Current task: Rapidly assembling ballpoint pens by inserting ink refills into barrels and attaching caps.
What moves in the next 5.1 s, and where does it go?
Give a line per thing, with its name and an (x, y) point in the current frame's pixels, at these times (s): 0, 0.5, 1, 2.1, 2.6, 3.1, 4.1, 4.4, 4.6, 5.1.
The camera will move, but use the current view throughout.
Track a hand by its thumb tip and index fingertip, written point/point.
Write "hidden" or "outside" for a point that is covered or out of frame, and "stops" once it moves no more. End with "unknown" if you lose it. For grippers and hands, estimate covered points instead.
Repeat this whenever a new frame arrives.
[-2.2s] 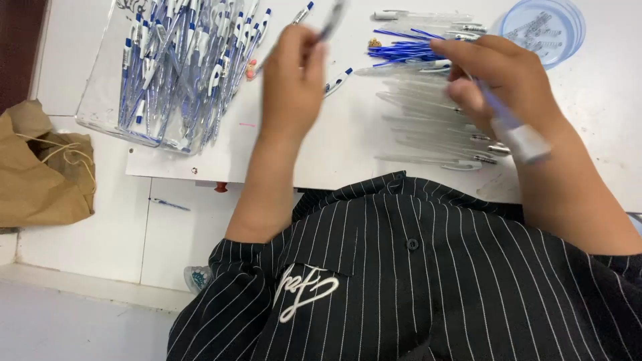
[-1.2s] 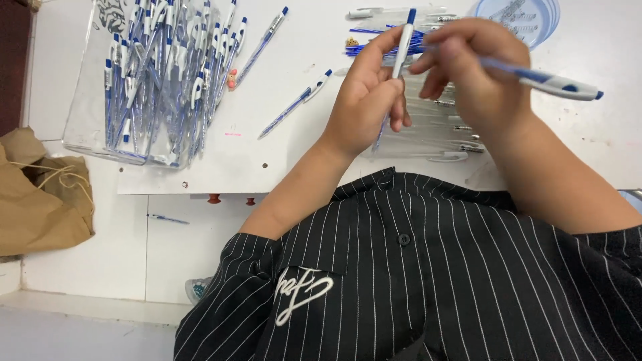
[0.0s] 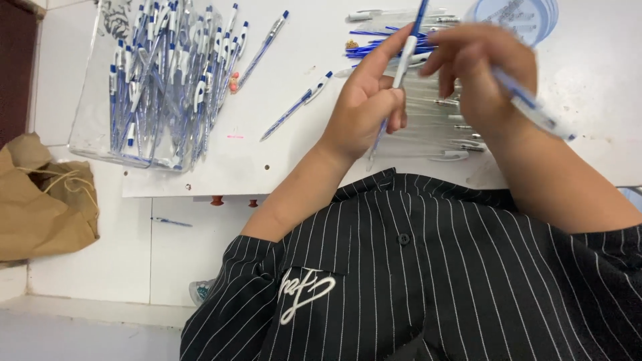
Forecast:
blue and white click pen: (522, 97) (599, 19) (467, 96) (592, 11) hidden hidden (482, 74) (435, 133) (435, 128) (536, 127)
clear pen with white clip: (393, 95) (413, 123) (385, 72) (471, 19) hidden hidden hidden hidden hidden hidden
blue pen plunger: (419, 18) (482, 14) (424, 67) hidden hidden hidden hidden hidden hidden hidden
thin blue ink refill: hidden hidden hidden (418, 77) (431, 73) (416, 96) (393, 49) hidden hidden hidden
left hand: (398, 100)/(411, 27) (420, 123)/(454, 60) (375, 55)/(362, 34) (414, 77)/(421, 75) (418, 84)/(421, 82) (407, 99)/(412, 100) (382, 51)/(391, 52) (381, 41)/(388, 41) (354, 52)/(360, 38) (280, 114)/(280, 114)
right hand: (470, 48)/(430, 41) outside/(494, 11) (408, 89)/(407, 45) outside unknown

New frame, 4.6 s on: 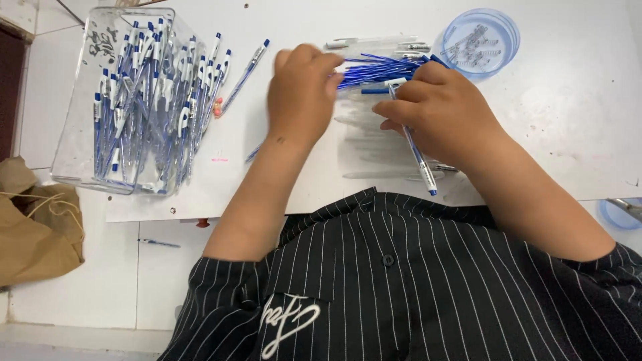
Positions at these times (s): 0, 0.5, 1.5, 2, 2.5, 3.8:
blue and white click pen: (413, 146) (508, 144) (463, 81) (485, 59) (519, 52) (539, 36)
clear pen with white clip: (255, 152) (276, 129) (382, 68) (380, 99) (371, 111) (383, 121)
blue pen plunger: hidden (310, 103) (379, 9) (403, 38) (415, 39) (453, 38)
left hand: (334, 77)/(340, 64) (266, 135)/(267, 135) (385, 75)/(388, 54) (384, 108)/(401, 40) (379, 112)/(410, 53) (389, 129)/(424, 65)
right hand: (386, 115)/(383, 110) (483, 117)/(488, 99) (400, 67)/(396, 60) (443, 26)/(417, 19) (484, 10)/(433, 13) outside/(469, 19)

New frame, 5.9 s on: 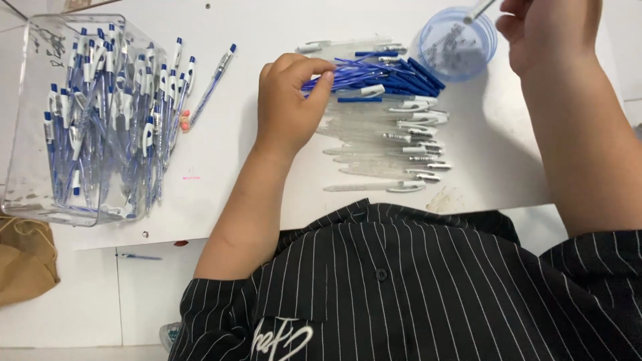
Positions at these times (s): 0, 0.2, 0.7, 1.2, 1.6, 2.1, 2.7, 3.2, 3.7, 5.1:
blue and white click pen: hidden outside (535, 49) (477, 102) (397, 111) (406, 120) (473, 56) (464, 73) (465, 74) (488, 56)
clear pen with white clip: hidden (492, 6) (505, 16) hidden hidden hidden hidden hidden hidden hidden
clear pen with white clip: (213, 85) (213, 85) (213, 85) (213, 85) (213, 85) (224, 69) (360, 72) (375, 86) (375, 92) (377, 98)
left hand: (329, 73)/(338, 69) (332, 72)/(341, 66) (334, 83)/(338, 73) (327, 68)/(326, 60) (213, 89)/(198, 83) (216, 68)/(212, 65) (347, 38)/(363, 22) (370, 61)/(384, 38) (371, 61)/(386, 45) (378, 54)/(393, 34)

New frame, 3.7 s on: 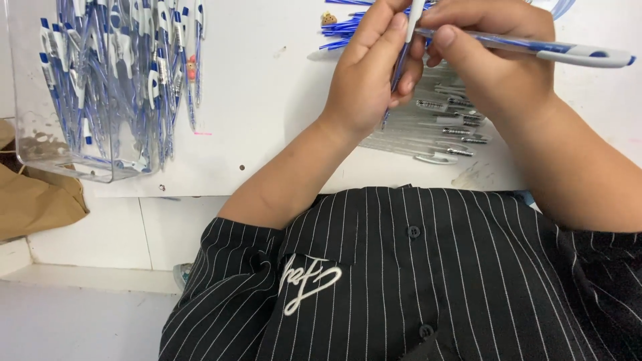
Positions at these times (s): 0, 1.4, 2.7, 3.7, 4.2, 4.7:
blue and white click pen: (527, 47) (565, 22) outside outside (578, 8) (563, 19)
clear pen with white clip: (403, 52) (406, 62) (382, 74) outside hidden hidden
thin blue ink refill: hidden hidden hidden (434, 20) (417, 2) (384, 5)
left hand: (402, 19)/outside (413, 15)/outside (402, 12)/(420, 6) (430, 25)/(436, 17) (400, 11)/(406, 8) (370, 13)/outside
right hand: (438, 28)/(428, 24) outside outside outside unknown

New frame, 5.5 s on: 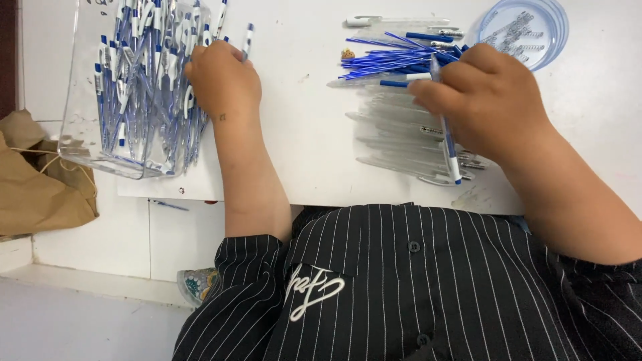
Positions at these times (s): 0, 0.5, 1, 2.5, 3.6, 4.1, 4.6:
blue and white click pen: (445, 128) (506, 123) (560, 101) (606, 49) (576, 61) (485, 95) (548, 85)
clear pen with white clip: (245, 55) (311, 27) (461, 56) (438, 89) (460, 101) (437, 97) (510, 47)
blue pen plunger: hidden hidden outside (474, 18) (486, 41) hidden hidden
left hand: (239, 66)/(240, 62) (302, 37)/(307, 14) (441, 62)/(463, 41) (428, 91)/(462, 37) (456, 105)/(482, 37) (422, 49)/(447, 45) (428, 48)/(426, 62)
right hand: (421, 85)/(420, 89) (456, 86)/(448, 49) (478, 66)/(490, 48) (600, 3)/(503, 10) (502, 25)/(489, 26) (446, 59)/(445, 45) (486, 52)/(481, 38)

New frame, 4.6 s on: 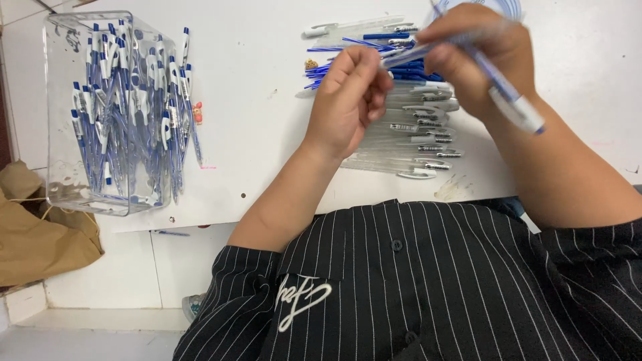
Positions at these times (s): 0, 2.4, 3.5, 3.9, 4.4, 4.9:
blue and white click pen: (492, 72) (493, 84) (428, 97) (480, 84) (479, 73) (519, 45)
clear pen with white clip: (192, 118) (192, 118) (182, 79) (358, 54) (380, 63) (368, 92)
thin blue ink refill: (401, 57) (353, 51) hidden hidden hidden hidden
left hand: (373, 54)/(375, 67) (348, 57)/(349, 48) (188, 97)/(185, 97) (357, 51)/(374, 23) (380, 70)/(393, 47) (375, 89)/(385, 25)
right hand: (427, 50)/(422, 36) (433, 31)/(468, 28) (382, 68)/(393, 51) (409, 70)/(410, 50) (400, 61)/(396, 50) (467, 8)/(426, 2)

